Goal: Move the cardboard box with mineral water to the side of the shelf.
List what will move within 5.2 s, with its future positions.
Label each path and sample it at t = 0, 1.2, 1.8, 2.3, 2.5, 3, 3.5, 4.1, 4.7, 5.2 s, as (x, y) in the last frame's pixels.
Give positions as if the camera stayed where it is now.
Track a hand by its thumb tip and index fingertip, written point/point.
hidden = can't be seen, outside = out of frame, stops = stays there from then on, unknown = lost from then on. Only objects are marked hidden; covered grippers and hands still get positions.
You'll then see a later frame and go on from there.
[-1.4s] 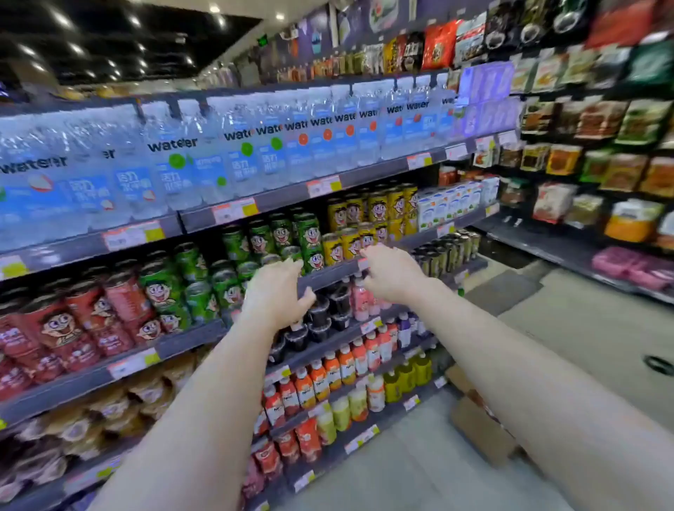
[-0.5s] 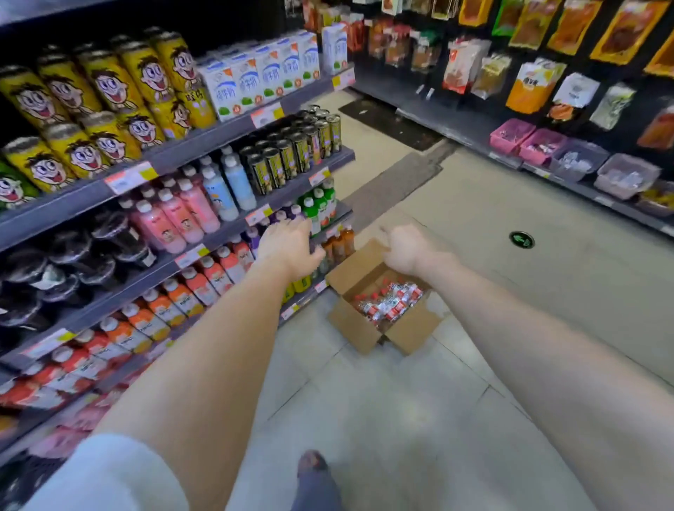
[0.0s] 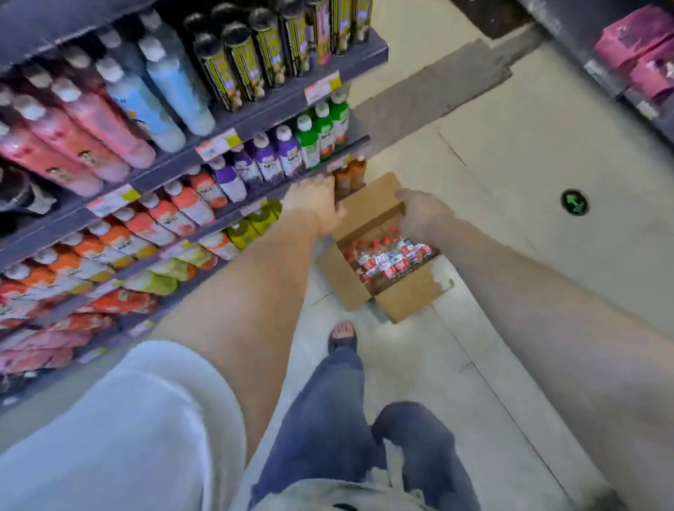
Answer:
open cardboard box: (383, 253) (383, 257) (384, 264) (384, 262) (384, 260) (381, 258) (382, 256) (371, 261) (305, 298) (200, 374)
left hand: (341, 200)/(328, 181) (356, 247)/(340, 236) (350, 261)/(333, 245) (346, 261)/(329, 248) (346, 260)/(330, 247) (347, 259)/(331, 246) (348, 260)/(333, 246) (331, 270)/(314, 254) (231, 331)/(205, 312) (101, 447)/(54, 431)
right hand: (401, 220)/(395, 190) (418, 218)/(414, 199) (417, 216)/(411, 196) (415, 217)/(412, 195) (417, 217)/(412, 195) (419, 218)/(415, 196) (420, 220)/(415, 198) (413, 221)/(406, 197) (346, 271)/(338, 241) (248, 346)/(229, 315)

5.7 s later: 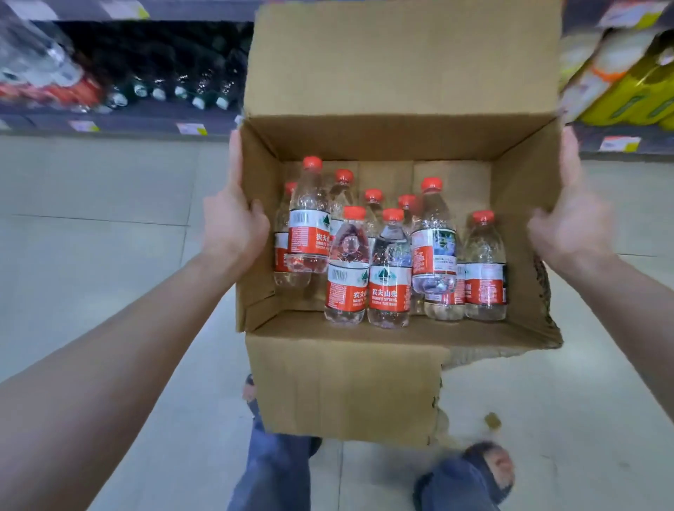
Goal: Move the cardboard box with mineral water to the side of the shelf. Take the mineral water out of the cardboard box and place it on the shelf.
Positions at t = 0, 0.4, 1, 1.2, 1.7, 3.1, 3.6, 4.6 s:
open cardboard box: (398, 223) (241, 187) (261, 162) (272, 172) (297, 190) (295, 196) stops
red-capped mineral water bottle: (434, 236) (434, 236) (434, 236) (434, 236) (434, 236) (324, 204) (323, 204) (229, 87)
red-capped mineral water bottle: (391, 270) (391, 270) (391, 270) (391, 270) (391, 270) (391, 270) (304, 221) (181, 91)
left hand: (250, 204)/(228, 129) (122, 170)/(89, 100) (172, 151)/(153, 105) (190, 160)/(177, 117) (230, 183)/(218, 149) (305, 194)/(296, 184) (316, 218)/(299, 206) (194, 104)/(181, 64)
right hand: (539, 212)/(575, 127) (367, 176)/(382, 104) (351, 157)/(360, 105) (359, 171)/(367, 122) (366, 190)/(375, 150) (316, 189)/(334, 196) (310, 203)/(326, 194) (214, 104)/(230, 73)

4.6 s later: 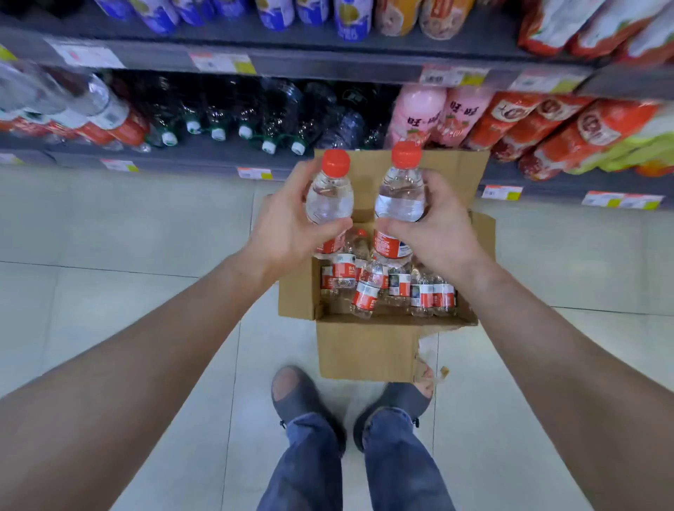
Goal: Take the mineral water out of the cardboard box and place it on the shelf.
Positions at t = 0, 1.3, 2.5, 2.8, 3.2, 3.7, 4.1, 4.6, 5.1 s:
red-capped mineral water bottle: (399, 203) hidden hidden hidden hidden outside outside outside hidden

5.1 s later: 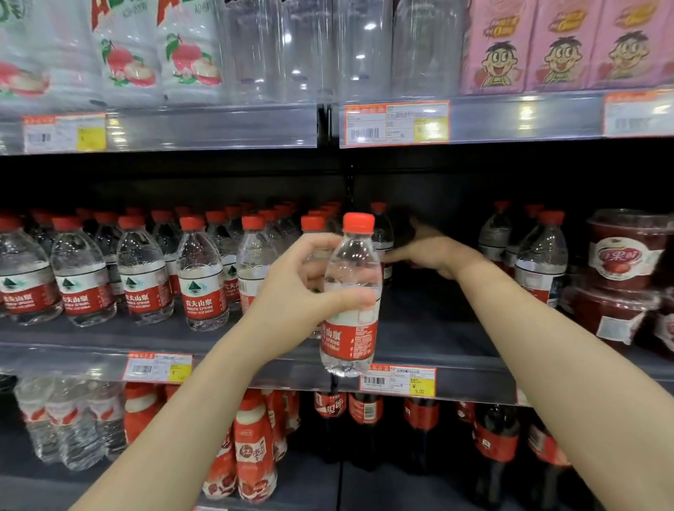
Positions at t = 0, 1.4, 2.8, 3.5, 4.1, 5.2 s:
red-capped mineral water bottle: (351, 296) (380, 263) (379, 259) (379, 259) hidden hidden
left hand: (369, 302)/(349, 249) (359, 295)/(346, 245) (364, 320)/(358, 269) (595, 298)/(539, 241) unknown
right hand: (381, 262)/(392, 227) (372, 286)/(387, 251) (402, 304)/(411, 267) (659, 298)/(610, 245) unknown

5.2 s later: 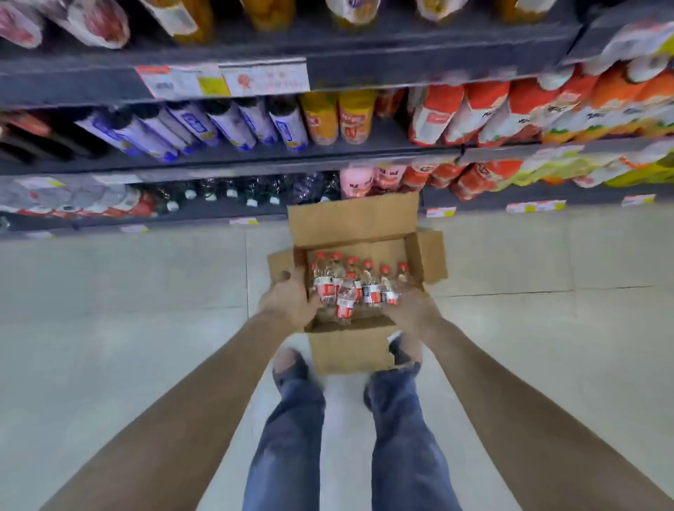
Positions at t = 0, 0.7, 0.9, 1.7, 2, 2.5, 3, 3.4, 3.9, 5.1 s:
red-capped mineral water bottle: (347, 297) (344, 300) (345, 300) (347, 263) (318, 229) hidden hidden hidden hidden outside
red-capped mineral water bottle: (324, 278) (325, 276) (324, 277) (305, 258) (244, 236) hidden hidden hidden hidden outside
left hand: (314, 290)/(298, 272) (329, 283)/(316, 266) (335, 286)/(311, 274) (318, 277)/(300, 251) (261, 261)/(235, 217) unknown
right hand: (384, 306)/(390, 308) (337, 296)/(348, 281) (331, 296)/(343, 292) (335, 273)/(343, 254) (308, 245)/(317, 218) unknown

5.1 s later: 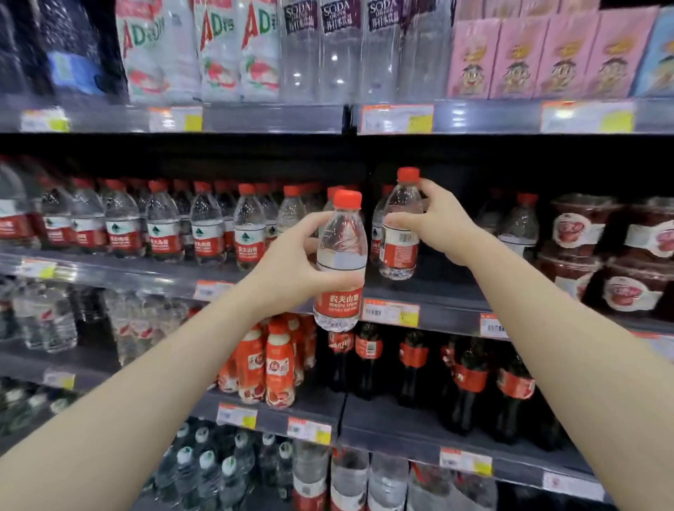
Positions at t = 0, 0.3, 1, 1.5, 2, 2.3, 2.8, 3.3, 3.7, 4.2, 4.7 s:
red-capped mineral water bottle: (401, 224) (391, 237) (384, 234) (384, 232) (382, 218) (380, 209) hidden hidden hidden hidden hidden
red-capped mineral water bottle: (341, 261) (344, 254) (342, 257) (345, 253) (382, 237) (390, 243) (383, 241) stops
left hand: (363, 280)/(352, 219) (362, 274)/(355, 216) (361, 274)/(350, 217) (363, 266)/(351, 213) (400, 252)/(388, 204) (396, 259)/(384, 223) (376, 255)/(367, 229) (375, 256)/(367, 226) (374, 253)/(368, 226) (377, 289)/(374, 257) (386, 287)/(369, 267)
right hand: (389, 223)/(396, 195) (379, 233)/(389, 205) (376, 249)/(391, 212) (376, 247)/(403, 206) (372, 267)/(382, 239) (380, 264)/(394, 244) (373, 270)/(384, 244) (371, 267)/(387, 241) (370, 265)/(394, 241) (418, 292)/(429, 257) (483, 287)/(479, 264)

